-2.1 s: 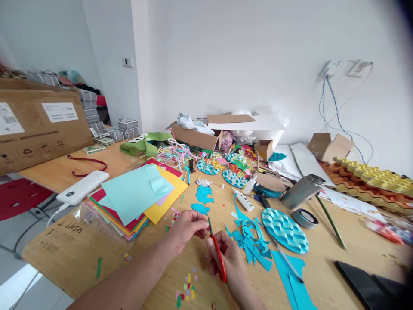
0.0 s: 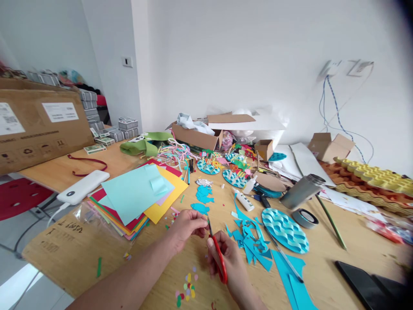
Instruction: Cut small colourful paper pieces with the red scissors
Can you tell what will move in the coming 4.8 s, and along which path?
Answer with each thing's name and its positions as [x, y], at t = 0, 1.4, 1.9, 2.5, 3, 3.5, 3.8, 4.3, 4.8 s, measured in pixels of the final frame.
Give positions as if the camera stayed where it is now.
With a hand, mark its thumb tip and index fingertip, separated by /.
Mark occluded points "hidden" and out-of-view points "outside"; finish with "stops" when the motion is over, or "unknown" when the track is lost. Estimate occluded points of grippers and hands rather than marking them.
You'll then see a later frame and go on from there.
red scissors: [217, 251] [231, 241] [226, 243] [219, 250] stops
small green paper piece: [208, 225] [213, 234] [210, 232] [208, 224] stops
left hand: [208, 223]/[207, 224] [214, 236]/[212, 236] [211, 233]/[209, 233] [208, 224]/[206, 225] stops
right hand: [206, 239]/[213, 249] [219, 233]/[225, 232] [215, 236]/[223, 235] [210, 238]/[212, 249] [205, 241]/[213, 250] stops

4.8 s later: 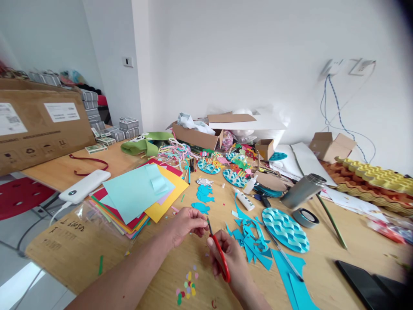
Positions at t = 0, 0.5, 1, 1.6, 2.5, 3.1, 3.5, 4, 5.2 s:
red scissors: [219, 250] [218, 250] [218, 250] [217, 250] [226, 242] [235, 241] stops
left hand: [209, 225]/[207, 225] [208, 223]/[206, 223] [208, 224]/[207, 225] [207, 223]/[206, 223] [190, 274]/[192, 282] [188, 290]/[203, 282] outside outside [172, 236]/[183, 233]
right hand: [205, 240]/[214, 248] [204, 240]/[213, 247] [204, 240]/[213, 248] [204, 240]/[213, 249] [217, 231]/[223, 241] [229, 228]/[234, 237] stops

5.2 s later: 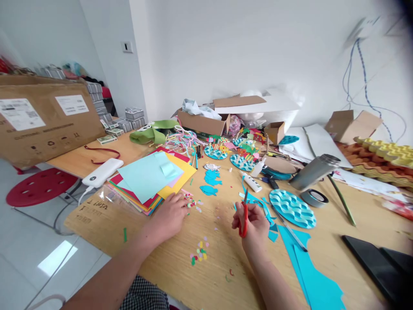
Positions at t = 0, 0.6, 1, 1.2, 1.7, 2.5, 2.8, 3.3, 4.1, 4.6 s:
red scissors: [245, 214] [243, 214] [240, 216] [239, 215] [239, 215] [230, 211] [231, 211] [230, 213] [228, 213] [230, 218]
left hand: [184, 214]/[194, 211] [182, 208]/[189, 208] [191, 206]/[190, 210] [192, 206]/[191, 209] [193, 204]/[192, 206] [220, 210]/[219, 214] [223, 217]/[223, 215] [219, 208]/[218, 211] [220, 214]/[219, 215] [219, 207]/[217, 209]
right hand: [237, 202]/[242, 213] [235, 204]/[240, 212] [231, 207]/[237, 213] [232, 206]/[238, 212] [231, 206]/[238, 213] [222, 212]/[230, 209] [222, 212]/[230, 209] [220, 210]/[228, 211] stops

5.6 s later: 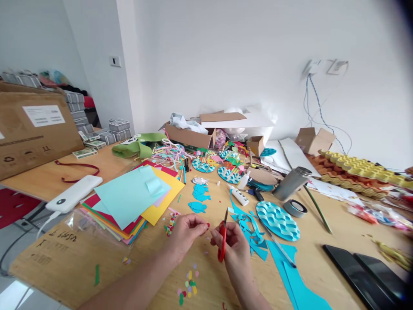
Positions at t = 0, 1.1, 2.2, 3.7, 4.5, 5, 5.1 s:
red scissors: [223, 236] [222, 237] [214, 247] stops
small red paper piece: [208, 226] [210, 235] [205, 223] stops
left hand: [209, 225]/[208, 230] [209, 233]/[207, 239] [206, 222]/[205, 226] stops
right hand: [213, 230]/[221, 231] [211, 231]/[220, 233] [201, 239]/[210, 244] stops

